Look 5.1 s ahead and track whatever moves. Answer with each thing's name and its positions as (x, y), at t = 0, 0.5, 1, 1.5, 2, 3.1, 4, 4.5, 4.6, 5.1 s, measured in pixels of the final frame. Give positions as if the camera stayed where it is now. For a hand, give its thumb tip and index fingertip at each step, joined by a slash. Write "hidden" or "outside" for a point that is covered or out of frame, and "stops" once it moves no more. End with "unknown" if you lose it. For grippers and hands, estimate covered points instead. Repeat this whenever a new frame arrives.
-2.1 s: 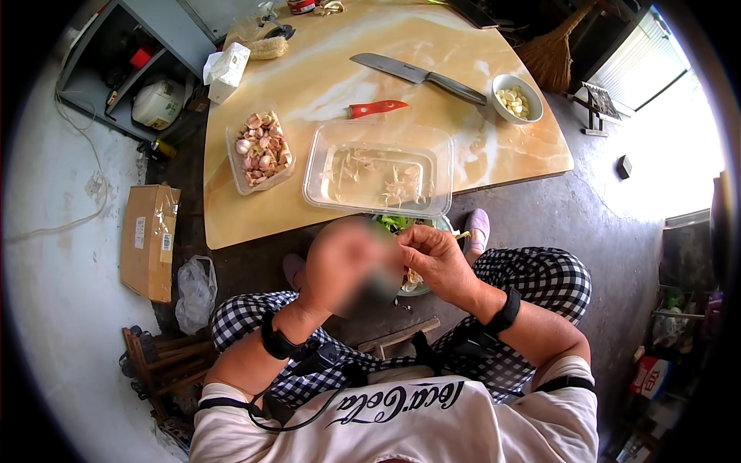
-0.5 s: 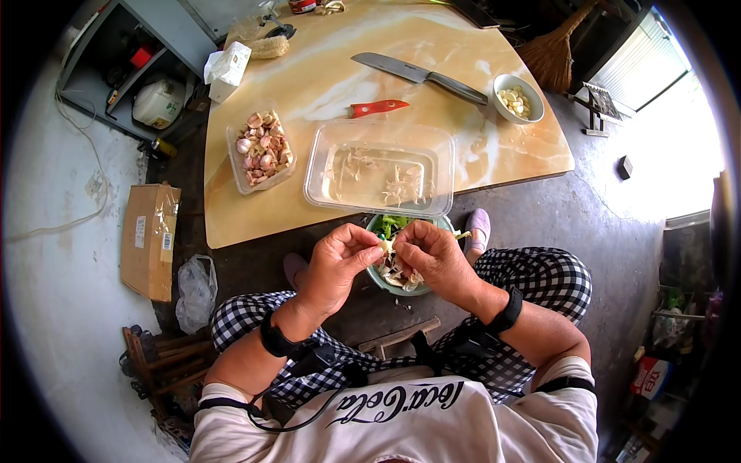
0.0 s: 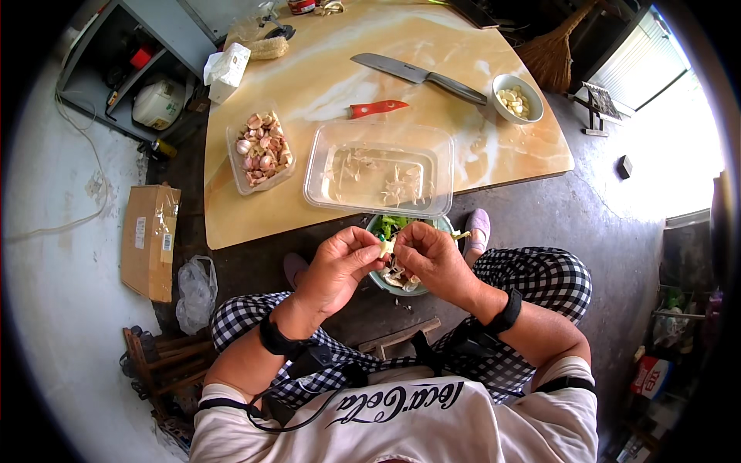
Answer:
clear plastic tray: (379, 169) (379, 169) (379, 158) (396, 153) (367, 154) (376, 165) (384, 157) (363, 158) (355, 156) (356, 157)
garlic clove: (386, 248) (357, 223) (328, 178) (348, 179) (359, 186) hidden hidden hidden hidden hidden
left hand: (375, 247)/(377, 242) (349, 226)/(349, 221) (322, 181)/(319, 178) (345, 182)/(340, 181) (356, 188)/(350, 185) (361, 215)/(352, 199) (356, 197)/(349, 189) (326, 182)/(315, 170) (305, 182)/(296, 172) (251, 194)/(235, 180)
right hand: (396, 250)/(399, 253) (401, 280)/(398, 275) (394, 210)/(387, 200) (406, 202)/(382, 188) (370, 191)/(359, 177) (396, 188)/(404, 186) (524, 102)/(523, 101) (436, 132)/(426, 122) (415, 144)/(390, 129) (304, 164)/(305, 155)

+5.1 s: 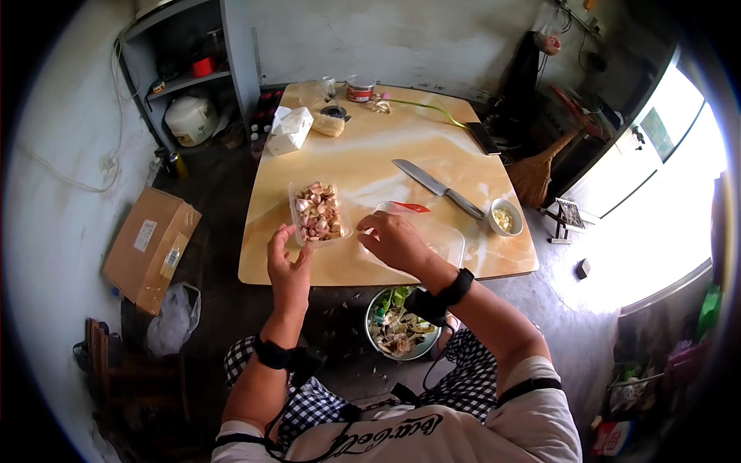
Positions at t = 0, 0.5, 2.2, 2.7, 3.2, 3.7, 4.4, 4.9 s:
garlic clove: hidden hidden hidden hidden (326, 212) (371, 254) (405, 278) (421, 277)
left hand: (309, 246)/(296, 229) (287, 239)/(270, 224) unknown
right hand: (364, 237)/(363, 230) (339, 217)/(336, 213) (344, 195)/(337, 192) (334, 215)/(331, 212) (331, 211)/(333, 211) (380, 247)/(374, 254) (415, 277)/(407, 283) (430, 278)/(426, 283)

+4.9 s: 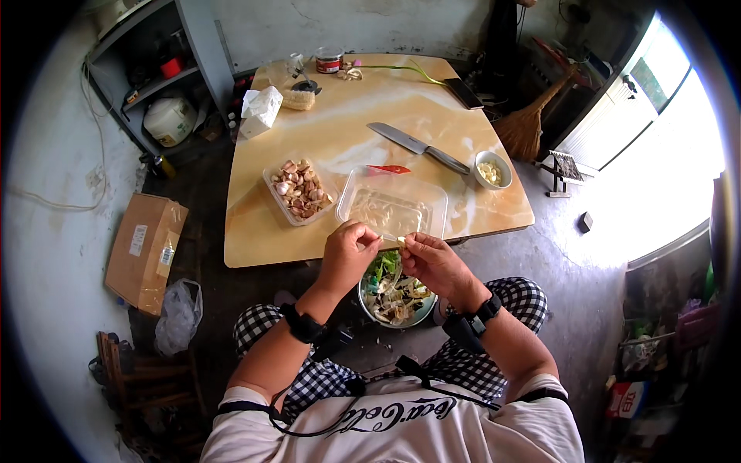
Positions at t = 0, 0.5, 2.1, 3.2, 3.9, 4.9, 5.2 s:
garlic clove: (402, 240) (409, 241) (410, 283) hidden hidden hidden hidden
left hand: (378, 238)/(373, 241) (370, 238)/(364, 234) (406, 288)/(406, 278) (342, 253)/(342, 252) (352, 263)/(357, 259) (305, 177)/(301, 173) (316, 178)/(318, 180)
right hand: (411, 239)/(407, 245) (418, 240)/(415, 247) (417, 279)/(410, 293) (424, 289)/(422, 284) (416, 302)/(409, 291) (413, 299)/(408, 289) (410, 295)/(406, 286)

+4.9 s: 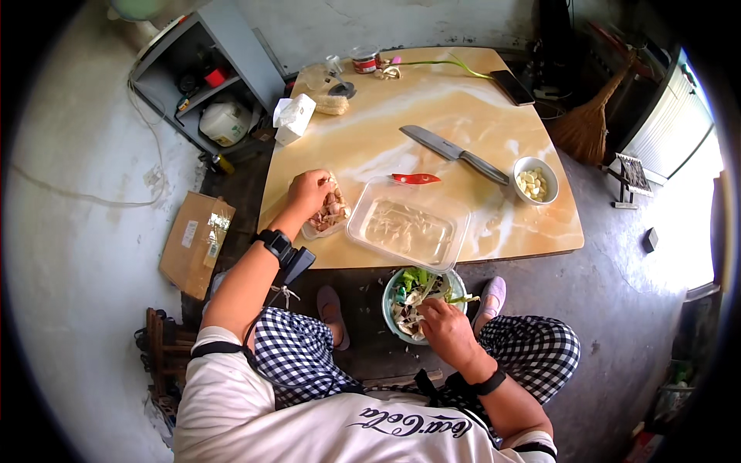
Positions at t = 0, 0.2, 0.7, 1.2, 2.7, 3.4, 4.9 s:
garlic clove: hidden (334, 199) (395, 278) (397, 312) (411, 310) (416, 312) (410, 309)
left hand: (331, 185)/(328, 181) (331, 190)/(335, 191) (384, 275)/(393, 273) (390, 305)/(395, 304) (410, 313)/(411, 309) (412, 318)/(410, 317) (406, 313)/(406, 311)
right hand: (426, 321)/(422, 310) (419, 318)/(417, 308) (402, 287)/(400, 279) (403, 319)/(407, 316) (420, 314)/(421, 314) (424, 315)/(421, 319) (422, 309)/(416, 315)

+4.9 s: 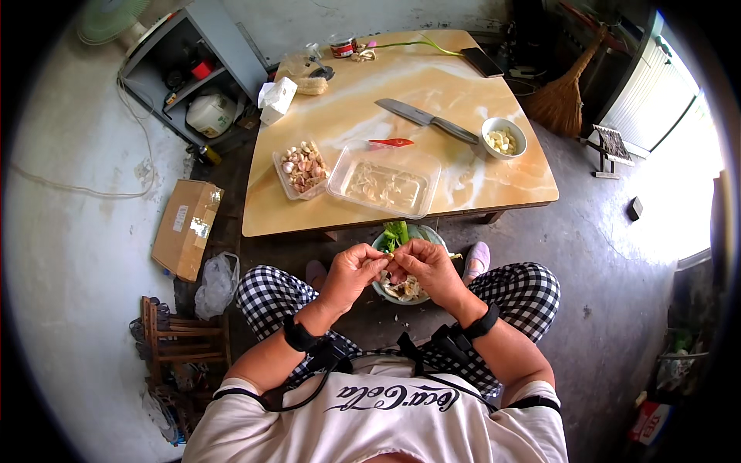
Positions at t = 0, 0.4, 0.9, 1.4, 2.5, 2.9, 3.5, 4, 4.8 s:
left hand: (385, 260)/(385, 259) (388, 265)/(388, 265) (386, 262)/(387, 261) (373, 251)/(380, 251) (379, 254)/(382, 250) (381, 258)/(383, 256) (379, 259)/(383, 258) (381, 261)/(386, 259) (384, 265)/(384, 259)

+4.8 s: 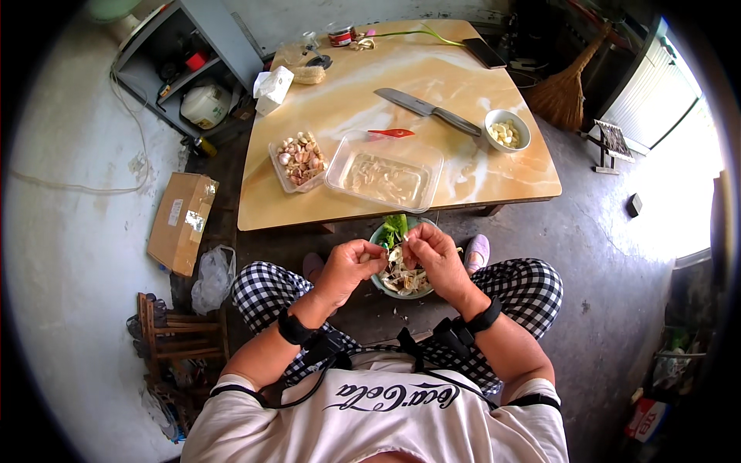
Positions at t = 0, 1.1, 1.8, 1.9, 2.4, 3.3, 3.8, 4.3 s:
right hand: (410, 239)/(407, 246) (399, 257)/(401, 251) (395, 260)/(396, 256) (396, 259)/(397, 256) (395, 263)/(396, 258) (394, 262)/(395, 261) (397, 254)/(396, 259) (397, 253)/(398, 252)

